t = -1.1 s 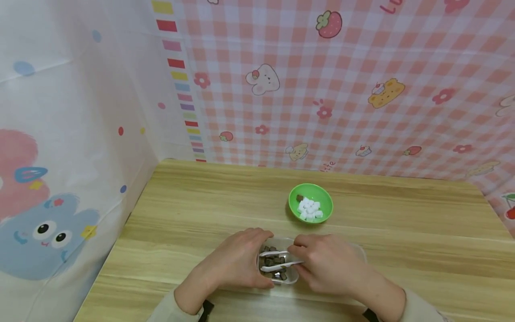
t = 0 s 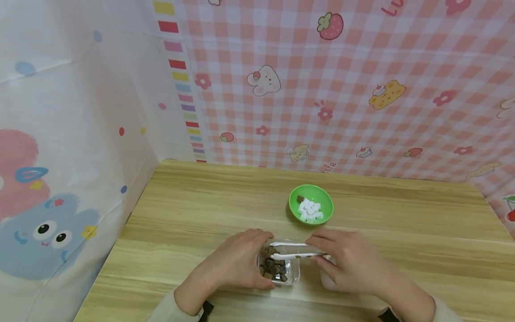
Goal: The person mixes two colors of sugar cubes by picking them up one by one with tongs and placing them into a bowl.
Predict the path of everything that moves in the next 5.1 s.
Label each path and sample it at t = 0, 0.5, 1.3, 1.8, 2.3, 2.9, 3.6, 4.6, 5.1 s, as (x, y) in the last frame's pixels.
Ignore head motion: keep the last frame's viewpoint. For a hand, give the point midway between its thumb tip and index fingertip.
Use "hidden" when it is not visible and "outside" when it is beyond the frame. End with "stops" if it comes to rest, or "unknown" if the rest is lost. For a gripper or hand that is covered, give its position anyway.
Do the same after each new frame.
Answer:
white tongs: (299, 250) (323, 212) (333, 210) (318, 241) (300, 252) (280, 259) (288, 254) (339, 206) (334, 204)
brown sugar cube: (271, 250) (292, 200) (313, 197) stops
brown sugar cube: hidden hidden hidden hidden hidden hidden (268, 254) (315, 196) (303, 198)
right hand: (302, 247) (324, 215) (334, 213) (321, 239) (302, 250) (292, 257) (297, 251) (341, 208) (336, 209)

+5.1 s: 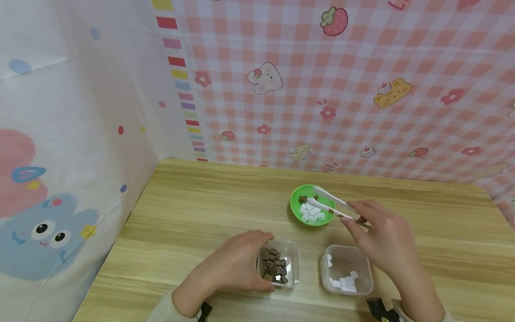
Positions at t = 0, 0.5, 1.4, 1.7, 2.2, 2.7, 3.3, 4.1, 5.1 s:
white tongs: (336, 205) (317, 228) (288, 254) (280, 256) (281, 255) (299, 249) (343, 203) (340, 206) (314, 234)
brown sugar cube: hidden hidden hidden hidden (266, 253) (271, 247) (315, 186) (310, 202) (310, 202)
right hand: (339, 210) (322, 228) (294, 252) (293, 255) (295, 254) (303, 245) (343, 204) (341, 209) (316, 233)

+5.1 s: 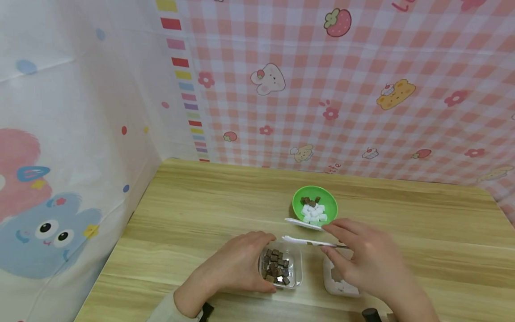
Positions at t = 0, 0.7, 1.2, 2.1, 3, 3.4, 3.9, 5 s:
white tongs: (316, 235) (294, 260) (285, 261) (282, 267) (332, 217) (345, 205) (337, 212) (302, 260)
brown sugar cube: hidden hidden hidden (266, 267) (303, 206) (322, 206) (326, 211) (326, 211)
right hand: (318, 234) (299, 257) (295, 259) (294, 264) (333, 221) (346, 209) (338, 216) (306, 258)

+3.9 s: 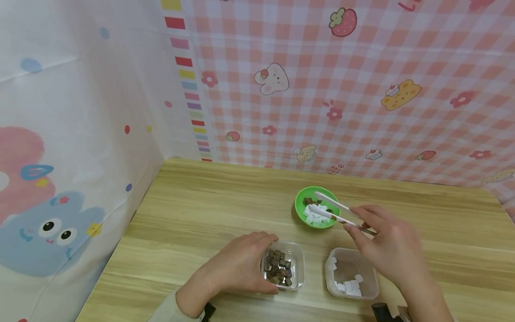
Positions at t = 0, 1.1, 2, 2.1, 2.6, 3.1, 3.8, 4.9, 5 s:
white tongs: (340, 213) (304, 261) (294, 274) (294, 274) (294, 269) (291, 265) (284, 259) stops
right hand: (341, 217) (308, 259) (312, 274) (313, 275) (313, 270) (306, 266) stops

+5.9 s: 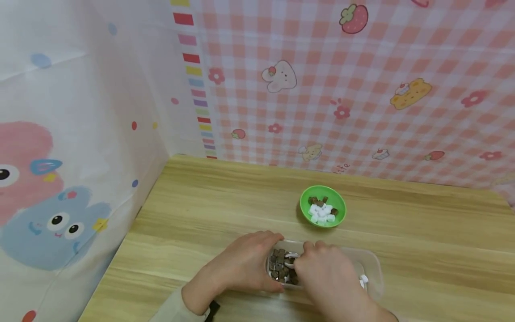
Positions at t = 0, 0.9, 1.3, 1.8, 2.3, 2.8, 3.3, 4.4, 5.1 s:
white tongs: (292, 260) (317, 253) (341, 223) (356, 212) (341, 230) (318, 253) (302, 265) (294, 269) (310, 251)
brown sugar cube: (288, 259) (288, 250) (309, 213) (329, 221) stops
brown sugar cube: hidden hidden hidden hidden hidden hidden hidden (280, 271) (282, 252)
right hand: (308, 263) (322, 253) (344, 227) (357, 214) (341, 231) (321, 250) (308, 260) (309, 264) (315, 248)

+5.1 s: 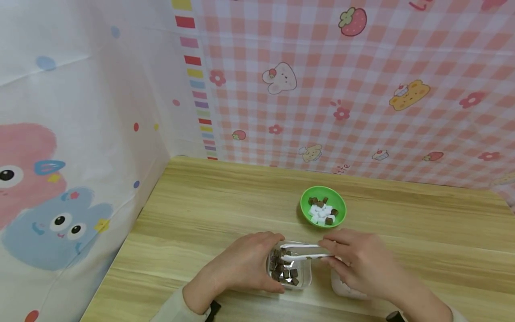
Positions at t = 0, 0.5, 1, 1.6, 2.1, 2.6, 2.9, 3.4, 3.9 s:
white tongs: (311, 251) (346, 214) (352, 211) (334, 227) (315, 251) (302, 262) (295, 268) stops
brown sugar cube: (282, 252) (316, 201) (309, 206) stops
right hand: (315, 248) (345, 217) (352, 214) (334, 229) (316, 247) (309, 261) stops

